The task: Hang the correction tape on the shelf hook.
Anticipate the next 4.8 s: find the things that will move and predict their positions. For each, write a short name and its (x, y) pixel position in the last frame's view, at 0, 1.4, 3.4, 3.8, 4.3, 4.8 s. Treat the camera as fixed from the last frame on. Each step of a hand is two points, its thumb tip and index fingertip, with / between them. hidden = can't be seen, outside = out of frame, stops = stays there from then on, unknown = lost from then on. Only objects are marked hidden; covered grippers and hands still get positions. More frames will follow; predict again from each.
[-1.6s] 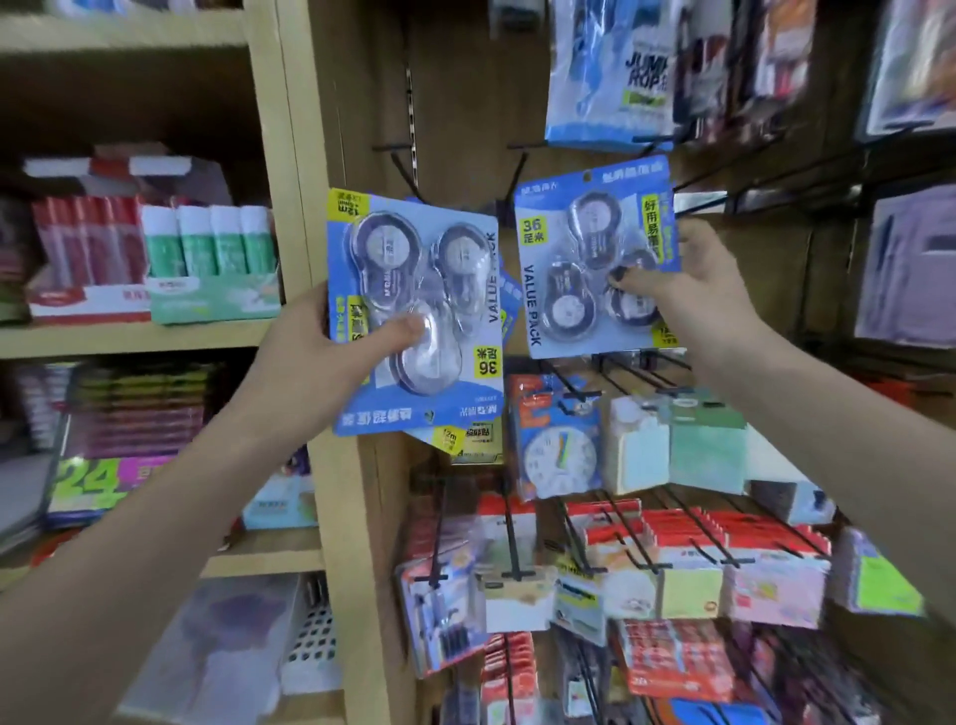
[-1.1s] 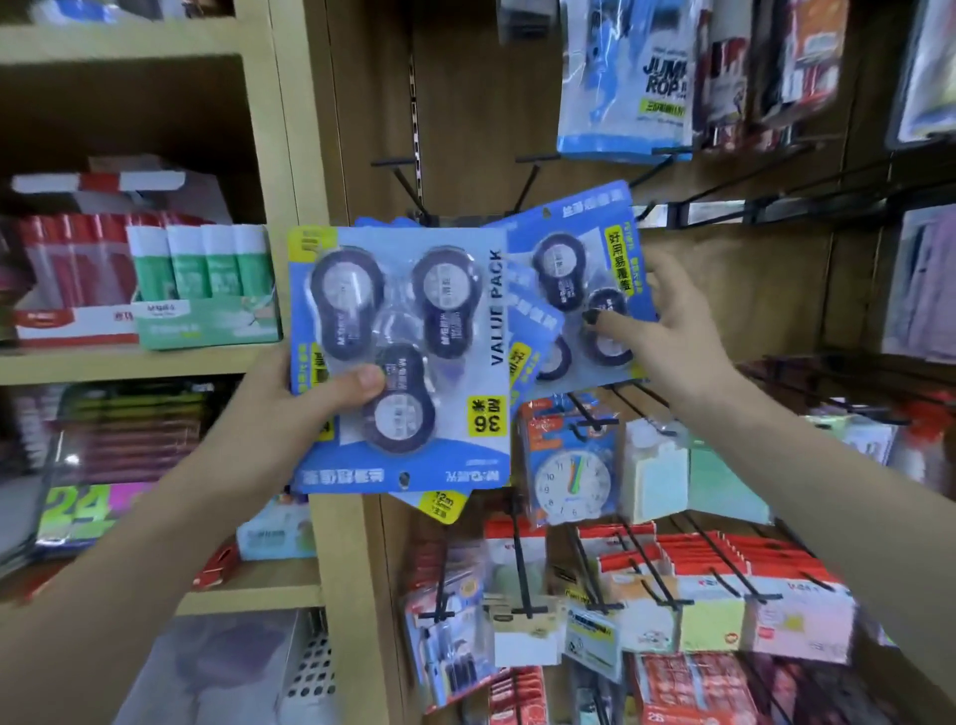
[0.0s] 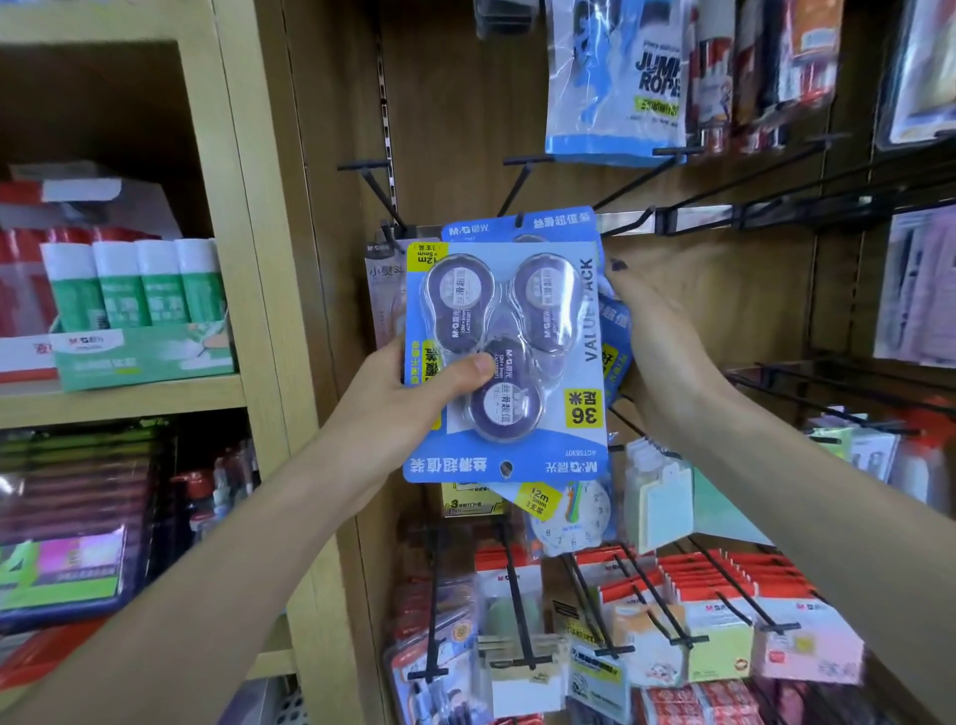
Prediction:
blue correction tape value pack: (529, 239) (474, 263) (474, 263) hidden hidden hidden
blue correction tape value pack: (505, 359) (513, 338) (548, 426) (518, 335) (521, 327) (528, 307)
blue correction tape value pack: (612, 351) (546, 435) (450, 425) (458, 424) (515, 438) (515, 429)
left hand: (484, 361)/(485, 343) (506, 327)/(496, 323) (488, 391)/(469, 363) (449, 329)/(426, 340) (505, 375)/(471, 338) (503, 357)/(474, 330)
right hand: (595, 273)/(565, 301) (528, 321)/(530, 306) (523, 380)/(491, 299) (544, 345)/(581, 324) (542, 359)/(562, 279) (548, 343)/(566, 264)

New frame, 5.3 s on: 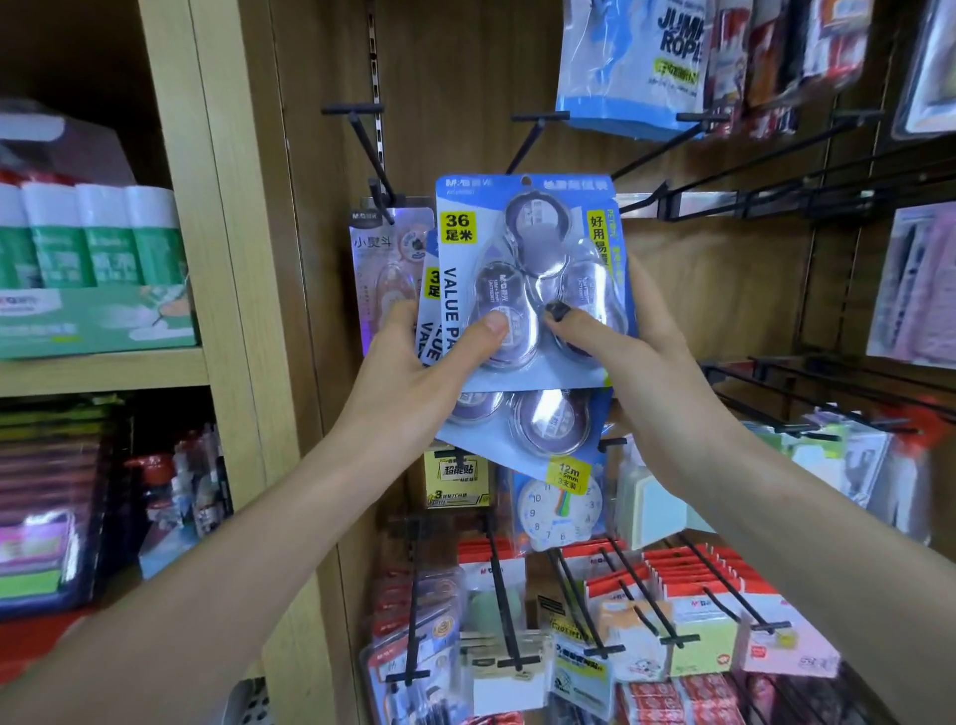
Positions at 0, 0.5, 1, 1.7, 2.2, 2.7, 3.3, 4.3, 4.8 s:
blue correction tape value pack: (530, 281) (515, 281) (499, 287) (495, 289) (495, 289) hidden hidden hidden hidden
blue correction tape value pack: (515, 410) (516, 383) (509, 371) (521, 387) (534, 359) (527, 310) (534, 284) (521, 290) (506, 286)
blue correction tape value pack: hidden hidden (510, 389) (519, 415) (444, 313) (512, 443) (520, 410) (521, 401) (514, 367)
left hand: (505, 316)/(474, 314) (523, 304)/(505, 321) (495, 341)/(493, 362) (488, 358)/(505, 381) (502, 347)/(474, 325) (487, 303)/(468, 315) (495, 267)/(443, 333) (491, 345)/(477, 337) (486, 308)/(479, 343)
right hand: (554, 316)/(570, 245) (521, 295)/(528, 315) (518, 314)/(529, 350) (537, 364)/(525, 372) (556, 324)/(576, 313) (558, 265)/(554, 301) (555, 226)/(554, 279) (551, 283)/(543, 308) (527, 293)/(524, 319)

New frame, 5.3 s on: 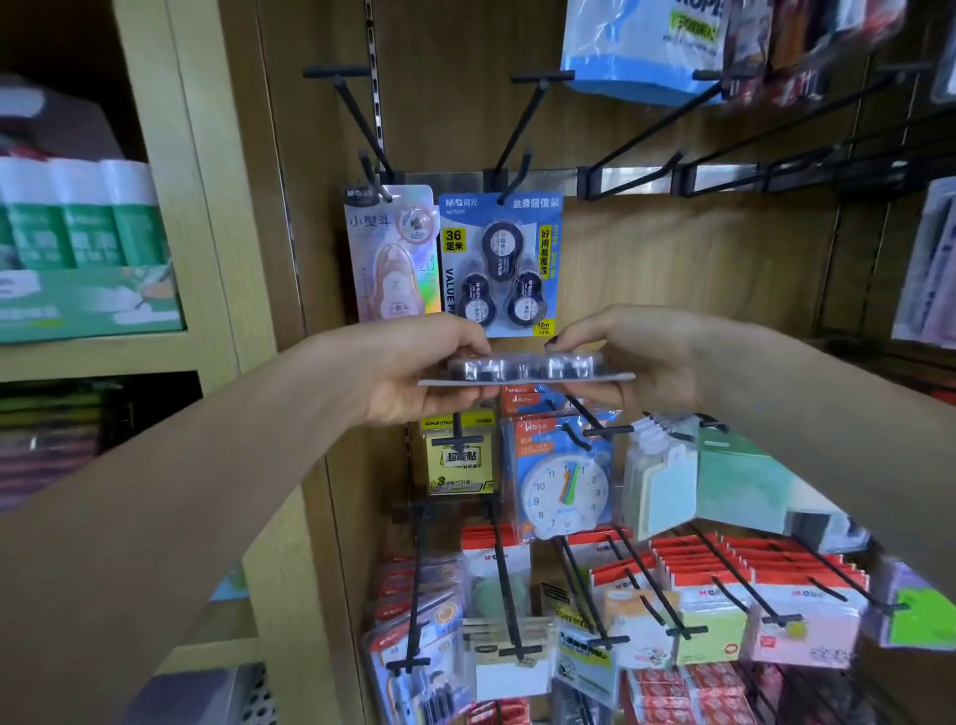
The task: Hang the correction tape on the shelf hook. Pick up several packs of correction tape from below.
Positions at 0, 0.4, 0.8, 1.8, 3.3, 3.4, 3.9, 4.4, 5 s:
blue correction tape value pack: (526, 369) (531, 316) (522, 262) (515, 272) hidden hidden hidden hidden hidden
left hand: (489, 357)/(495, 374) (495, 313)/(465, 324) (486, 259)/(449, 280) (470, 277)/(461, 292) outside outside outside outside outside
right hand: (554, 361)/(546, 353) (565, 309)/(562, 263) (552, 249)/(587, 213) (519, 240)/(545, 260) outside outside outside outside outside

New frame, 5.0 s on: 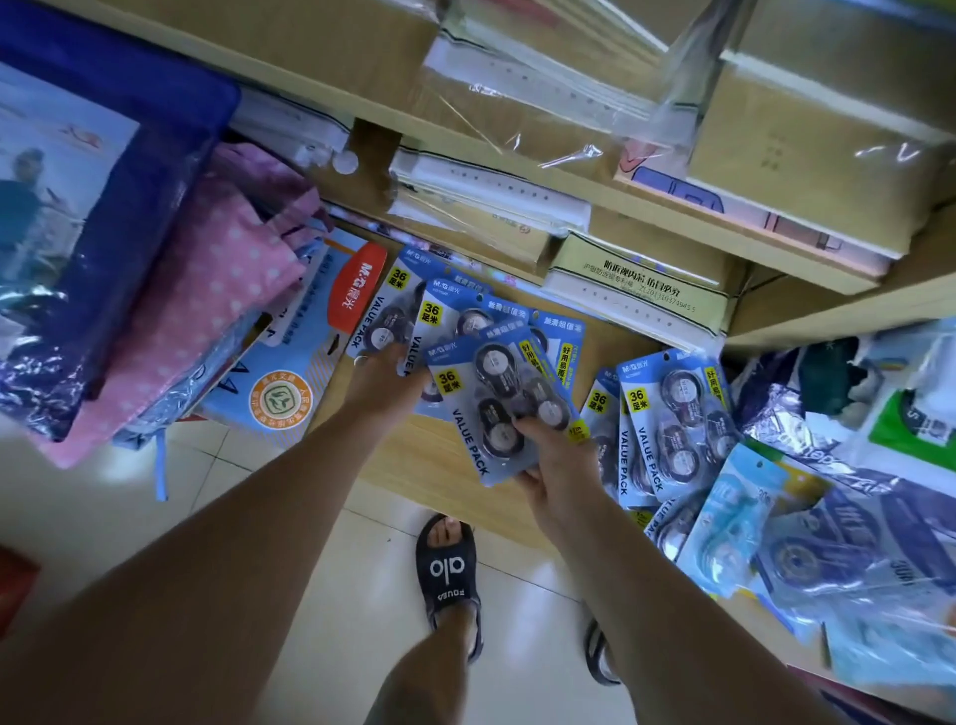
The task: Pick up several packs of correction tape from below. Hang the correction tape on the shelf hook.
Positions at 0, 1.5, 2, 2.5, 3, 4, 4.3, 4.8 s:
blue correction tape value pack: (456, 329) (431, 371) (456, 399) hidden hidden hidden hidden hidden
blue correction tape value pack: (388, 311) (394, 336) (328, 301) hidden hidden hidden hidden hidden
blue correction tape value pack: (557, 344) (569, 469) (909, 539) hidden hidden hidden hidden hidden
blue correction tape value pack: (505, 399) (520, 396) (611, 434) hidden hidden hidden hidden hidden
left hand: (428, 367)/(415, 365) (448, 393)/(435, 365) (481, 443)/(458, 385) unknown
right hand: (510, 423)/(540, 417) (499, 393)/(529, 375) (630, 468)/(662, 418) unknown

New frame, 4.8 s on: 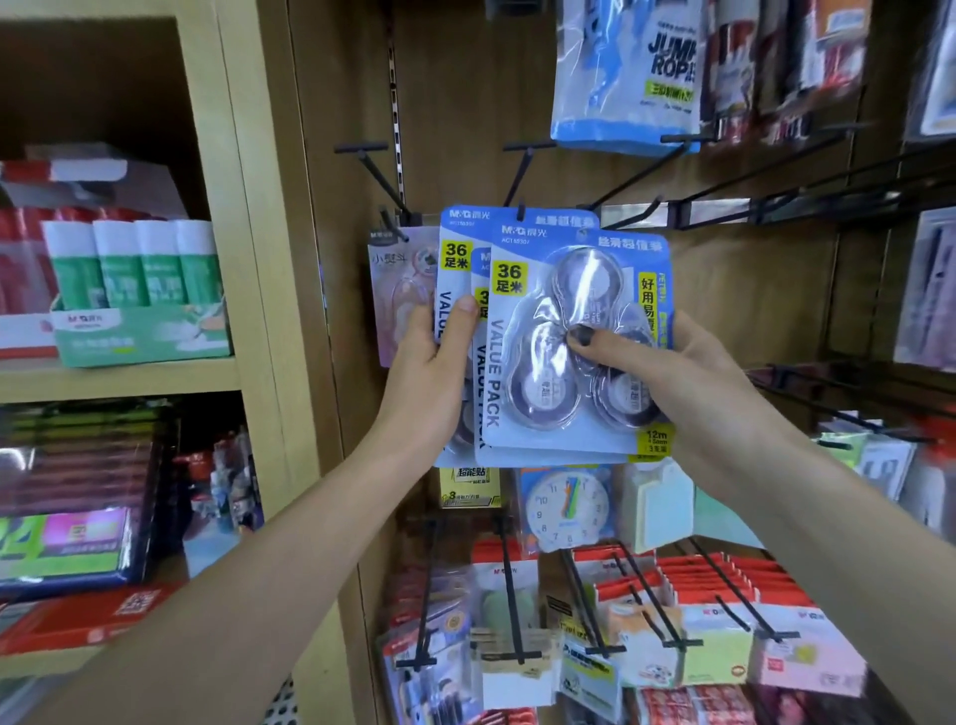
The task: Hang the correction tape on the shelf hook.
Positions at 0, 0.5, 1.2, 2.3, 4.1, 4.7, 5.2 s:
blue correction tape value pack: hidden (494, 416) (478, 421) (403, 310) (452, 296) (437, 261) (437, 261)
blue correction tape value pack: (481, 359) (485, 331) (485, 371) (503, 383) (491, 364) (486, 356) (474, 341)
blue correction tape value pack: (577, 341) (566, 319) (551, 318) (593, 344) (566, 325) (570, 338) (578, 316)
left hand: (469, 293)/(482, 301) (466, 350)/(460, 353) (479, 371)/(493, 386) (486, 289)/(478, 250) (462, 318)/(463, 283) (483, 305)/(476, 297) (498, 321)/(483, 288)
right hand: (580, 343)/(589, 318) (585, 309)/(575, 316) (529, 308)/(542, 306) (575, 361)/(560, 338) (548, 328)/(558, 318) (555, 344)/(571, 315) (570, 338)/(584, 298)

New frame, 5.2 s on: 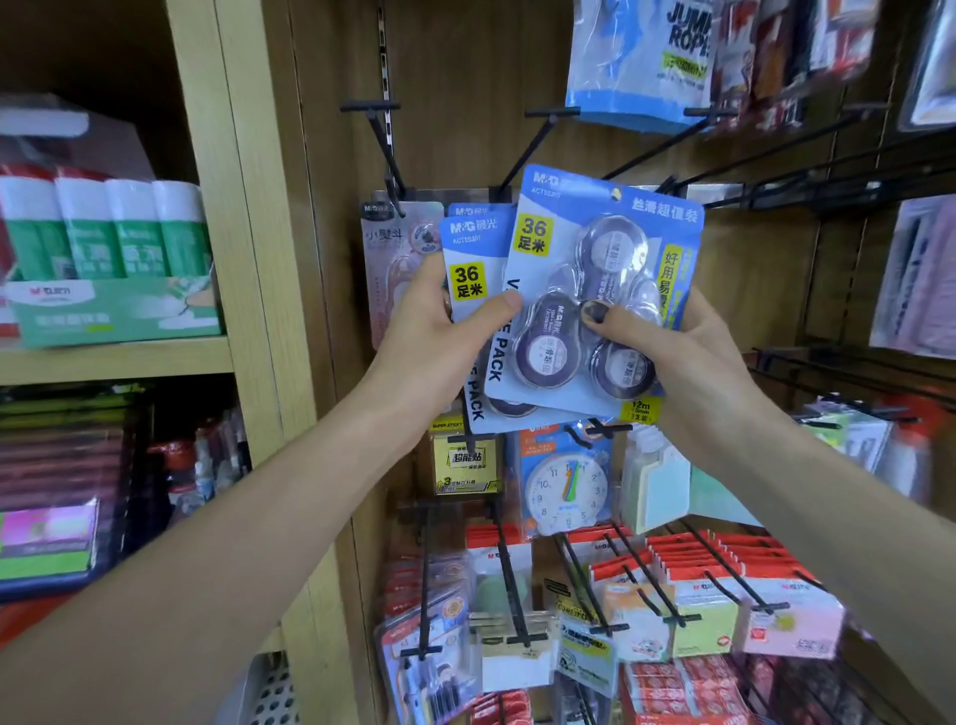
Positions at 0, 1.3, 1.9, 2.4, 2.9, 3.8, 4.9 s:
blue correction tape value pack: (485, 321) (504, 245) (487, 257) (484, 259) (512, 250) hidden hidden
blue correction tape value pack: (595, 296) (600, 322) (589, 313) (558, 308) (570, 331) (539, 279) (520, 284)
left hand: (510, 300)/(492, 266) (513, 310)/(481, 215) (498, 302)/(484, 219) (498, 304)/(471, 250) (505, 309)/(478, 289) (517, 280)/(506, 253) (462, 346)/(440, 324)
right hand: (587, 318)/(599, 277) (595, 340)/(600, 301) (592, 331)/(592, 303) (542, 305)/(547, 302) (556, 334)/(580, 309) (552, 287)/(561, 265) (556, 338)/(604, 315)

